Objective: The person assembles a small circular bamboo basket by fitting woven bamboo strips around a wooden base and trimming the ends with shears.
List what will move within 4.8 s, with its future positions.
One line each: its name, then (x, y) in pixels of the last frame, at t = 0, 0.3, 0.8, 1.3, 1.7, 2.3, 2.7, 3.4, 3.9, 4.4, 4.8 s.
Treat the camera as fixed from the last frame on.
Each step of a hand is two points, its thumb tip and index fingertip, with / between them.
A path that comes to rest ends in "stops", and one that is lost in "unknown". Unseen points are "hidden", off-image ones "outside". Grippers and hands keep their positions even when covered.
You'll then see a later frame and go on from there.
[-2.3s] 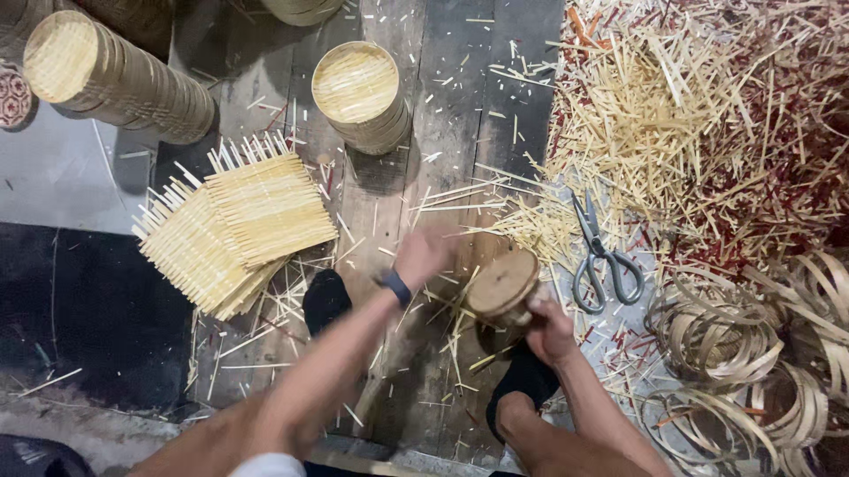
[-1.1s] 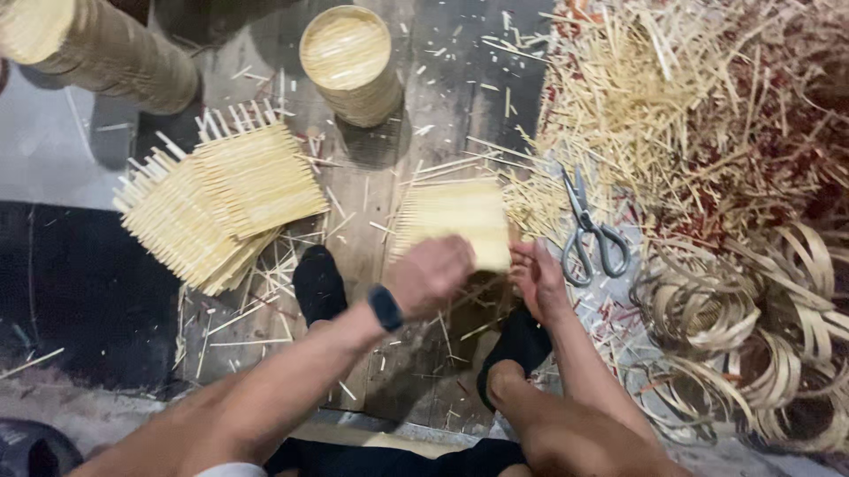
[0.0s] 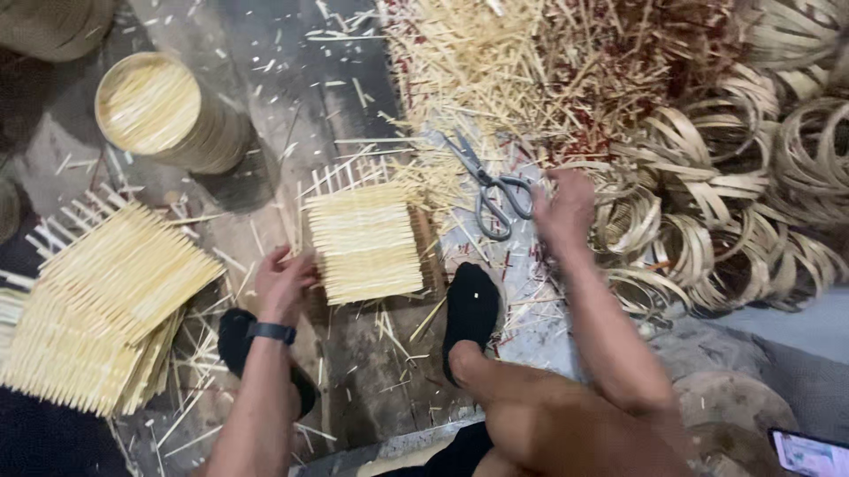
thin bamboo ring: hidden (607, 189) (420, 305) (433, 367) (672, 372) outside outside outside outside outside hidden
thin bamboo ring: hidden hidden hidden hidden hidden hidden hidden (610, 285) (567, 305) (555, 313) (458, 270)
left hand: (308, 254)/(291, 247) (294, 239)/(274, 230) (382, 218)/(394, 203) (417, 281)/(422, 260) (438, 290)/(437, 264) (391, 288)/(392, 276) (359, 281)/(359, 270) (332, 273)/(333, 264) (351, 278)/(352, 267) (410, 242)/(420, 236) (384, 216)/(409, 231)
right hand: (533, 191)/(546, 179) (571, 206)/(579, 204) (463, 305)/(462, 262) (451, 291)/(456, 265) (629, 305)/(638, 296) (734, 456)/(742, 451) outside (639, 294)/(642, 285) (577, 249)/(589, 245) (528, 291)/(541, 286) (503, 267)/(511, 241)

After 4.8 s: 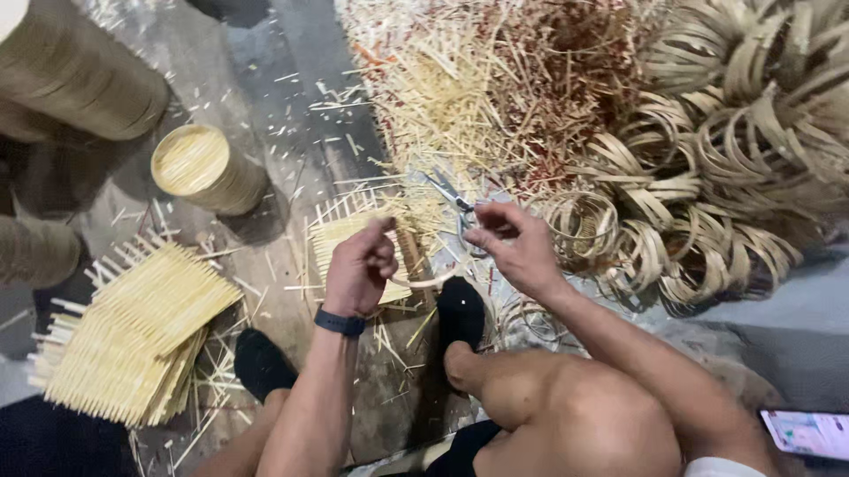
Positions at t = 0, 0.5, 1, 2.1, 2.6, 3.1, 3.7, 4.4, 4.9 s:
thin bamboo ring: (430, 252) (420, 303) (413, 308) (370, 260) (364, 255) (374, 257) stops
left hand: (371, 216)/(391, 228) (353, 211)/(393, 257) (333, 220)/(362, 270) (330, 221)/(327, 240) (314, 225)/(323, 238) (341, 260)/(336, 258) stops
right hand: (461, 241)/(466, 223) (392, 260)/(382, 244) (379, 271)/(368, 262) (383, 214)/(402, 232) (394, 233)/(393, 243) (401, 244)/(406, 238) stops

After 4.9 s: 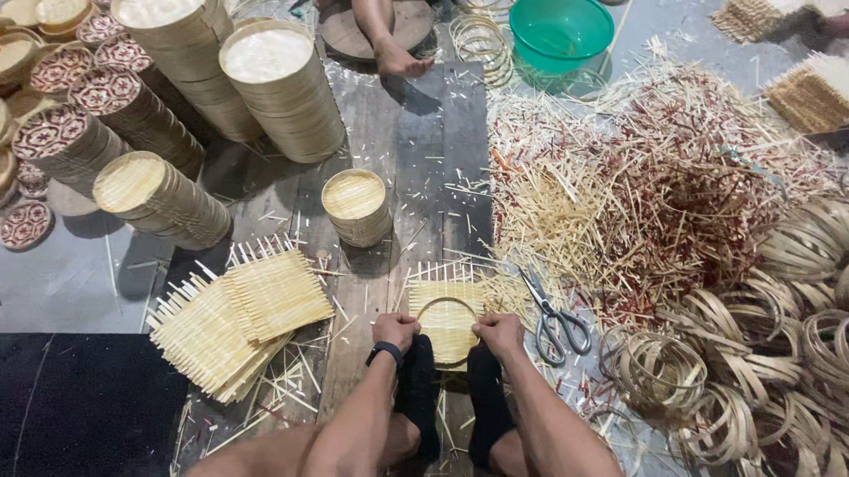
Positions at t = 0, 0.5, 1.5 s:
left hand: (417, 327)/(411, 324) (420, 319)/(418, 314) (452, 286)/(445, 293)
right hand: (475, 329)/(482, 325) (473, 319)/(479, 332) (468, 299)/(477, 315)

